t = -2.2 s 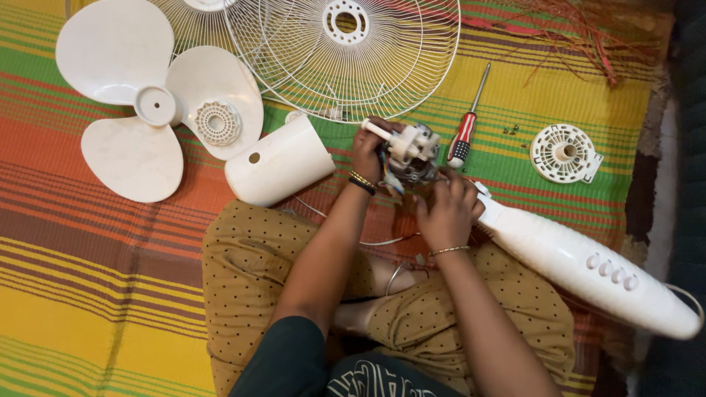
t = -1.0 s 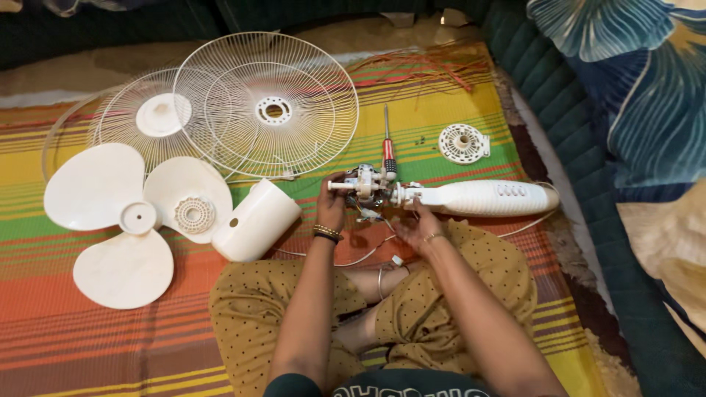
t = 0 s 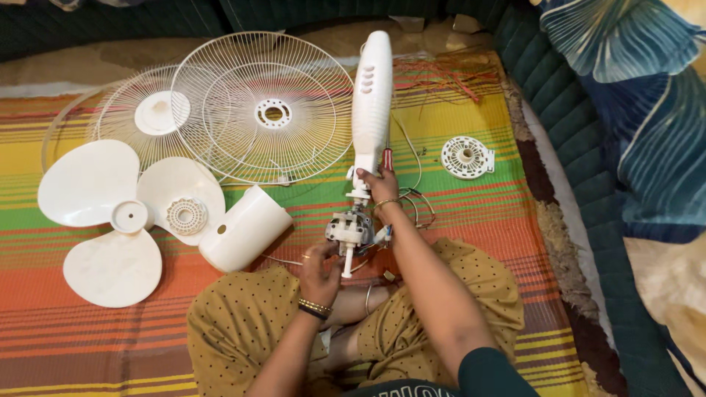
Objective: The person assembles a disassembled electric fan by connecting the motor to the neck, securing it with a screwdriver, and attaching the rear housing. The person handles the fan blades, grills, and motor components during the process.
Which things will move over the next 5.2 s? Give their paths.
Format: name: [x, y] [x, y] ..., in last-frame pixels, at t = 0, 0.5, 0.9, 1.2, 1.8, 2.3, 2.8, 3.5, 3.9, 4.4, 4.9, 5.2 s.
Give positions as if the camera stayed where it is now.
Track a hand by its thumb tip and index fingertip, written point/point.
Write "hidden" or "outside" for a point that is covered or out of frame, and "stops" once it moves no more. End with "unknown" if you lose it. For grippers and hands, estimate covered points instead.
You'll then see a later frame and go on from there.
white fan neck column with motor: [368, 152] [367, 156] [353, 159] [349, 157] [345, 159] [346, 159] [349, 153] [350, 155] [351, 157] stops
left hand: [338, 258]/[333, 244] [339, 243]/[326, 222] [339, 237]/[326, 208] [338, 234]/[326, 201] [344, 233]/[330, 203] [340, 241]/[331, 204] [342, 233]/[321, 203] [346, 230]/[321, 203] [346, 224]/[326, 201] [348, 219]/[328, 198] [351, 224]/[341, 196] [350, 220]/[343, 197]
right hand: [359, 170]/[364, 167] [369, 172]/[366, 168] [391, 200]/[385, 192] [383, 240]/[389, 212] [370, 240]/[369, 231] [371, 221]/[375, 216] [357, 229]/[362, 217] [354, 227]/[360, 217] [354, 225]/[360, 216] [356, 220]/[360, 207] [357, 222]/[361, 211] [377, 206]/[380, 188]

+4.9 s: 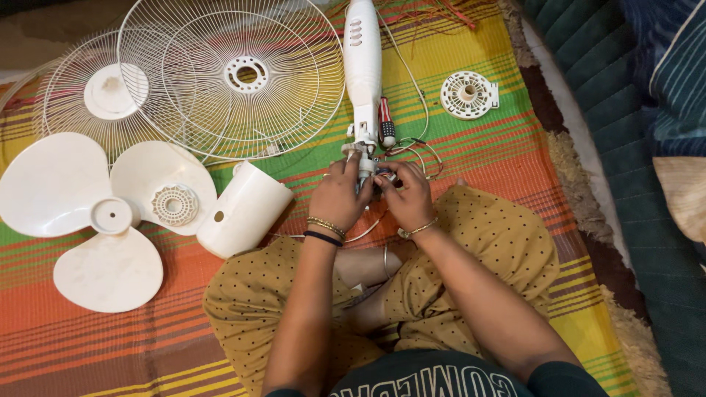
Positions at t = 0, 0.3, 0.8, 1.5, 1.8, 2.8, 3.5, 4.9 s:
left hand: [371, 181]/[354, 152] [369, 176]/[357, 152] [370, 178]/[358, 154] [371, 175]/[360, 150] [375, 174]/[364, 149] [377, 175]/[366, 151] [379, 180]/[370, 151] [385, 181]/[373, 149]
right hand: [378, 177]/[381, 165] [393, 157]/[394, 137] [412, 136]/[411, 135] [408, 127]/[415, 125] [394, 179]/[397, 169] [387, 191]/[387, 182] [392, 179]/[393, 164] [399, 177]/[403, 159]

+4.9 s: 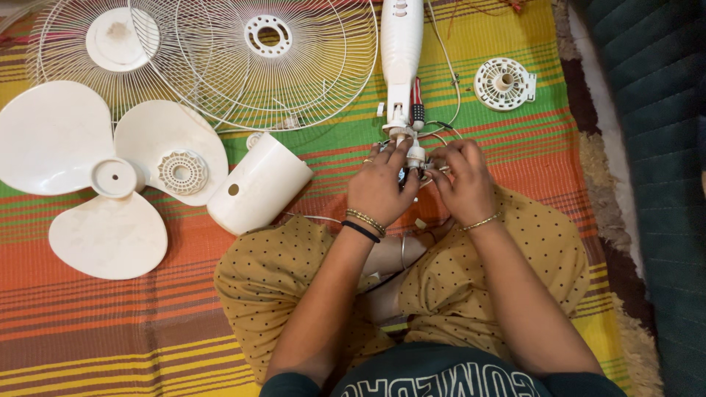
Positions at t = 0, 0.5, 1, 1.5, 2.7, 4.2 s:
white fan neck column with motor: [399, 84] [398, 83] [400, 83] [400, 83] [397, 80] [417, 97]
left hand: [415, 174]/[406, 138] [413, 176]/[405, 138] [413, 189]/[416, 170] [425, 188]/[421, 181] [418, 193]/[411, 166] [426, 156]/[414, 137]
right hand: [430, 170]/[437, 152] [433, 183]/[438, 169] [436, 183]/[438, 173] [436, 185]/[433, 169] [428, 175]/[432, 168] [431, 165]/[435, 162]

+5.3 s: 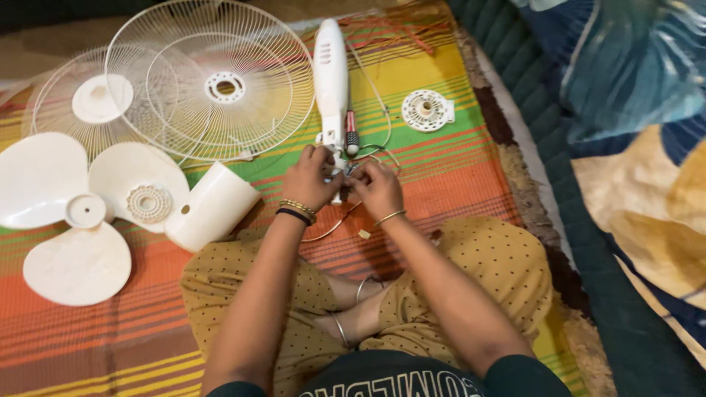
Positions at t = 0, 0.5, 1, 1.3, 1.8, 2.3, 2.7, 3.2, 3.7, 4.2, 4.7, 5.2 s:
screwdriver with flag-pattern handle: [350, 117] [350, 117] [357, 120] [364, 119] [390, 229] [406, 223] [386, 231] [385, 245] [381, 245] [389, 244] [394, 244] [395, 243]
right hand: [347, 180]/[359, 179] [372, 147]/[376, 145] [355, 153]/[367, 145] [380, 135]/[370, 136] [412, 278]/[394, 250] [416, 264]/[424, 244] [411, 269]/[424, 242] [406, 275]/[419, 254] [402, 275]/[415, 255] [408, 275]/[420, 255] stops

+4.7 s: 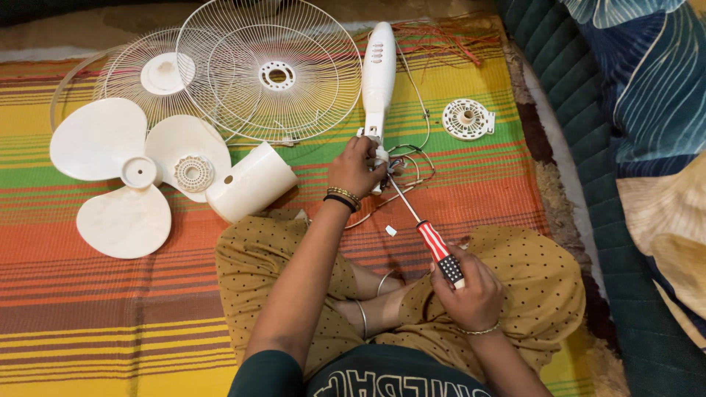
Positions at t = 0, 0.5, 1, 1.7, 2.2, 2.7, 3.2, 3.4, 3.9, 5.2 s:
white fan neck column with motor: [375, 110] [378, 110] [380, 109] [375, 110] [383, 118] [387, 120] [389, 130] [388, 128] [392, 130] [392, 132]
screwdriver with flag-pattern handle: [425, 228] [425, 228] [431, 233] [433, 236] [430, 233] [456, 218] [431, 225] [410, 235] [398, 236] [430, 230]
left hand: [384, 165]/[372, 151] [384, 165]/[372, 150] [400, 167]/[388, 151] [391, 170]/[377, 145] [374, 165]/[367, 153] [366, 153]/[371, 147] [365, 157]/[374, 153] [369, 156]/[375, 151] [376, 157]/[380, 153] [391, 165]/[387, 157]
right hand: [436, 264]/[452, 247] [436, 266]/[451, 248] [436, 271]/[461, 256] [441, 273]/[462, 257] [448, 277]/[468, 253] [486, 273]/[526, 235] [485, 299]/[463, 286] [463, 326]/[429, 301] [434, 338]/[417, 317] [446, 285]/[444, 308]

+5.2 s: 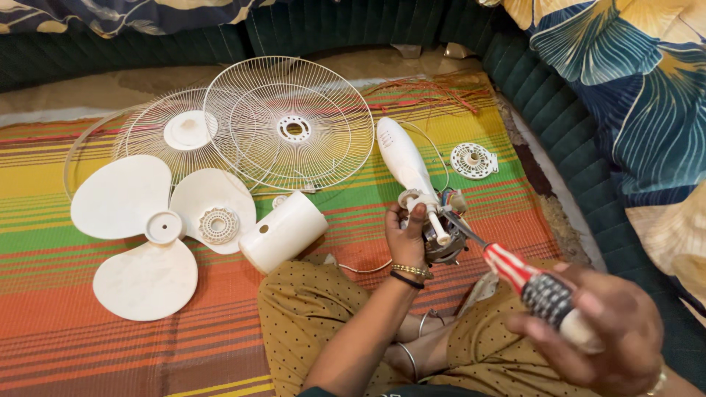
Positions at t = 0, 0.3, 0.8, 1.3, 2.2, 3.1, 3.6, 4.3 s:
screwdriver with flag-pattern handle: [496, 256] [506, 272] [479, 287] [471, 287] [485, 267] [484, 284] [492, 272] [487, 267]
right hand: [514, 303]/[529, 319] [538, 331]/[532, 331] [511, 370]/[502, 368] [506, 360]/[502, 355] [508, 342]/[544, 303] [535, 366]/[515, 341] [500, 359]/[524, 368] [494, 335]/[512, 302]

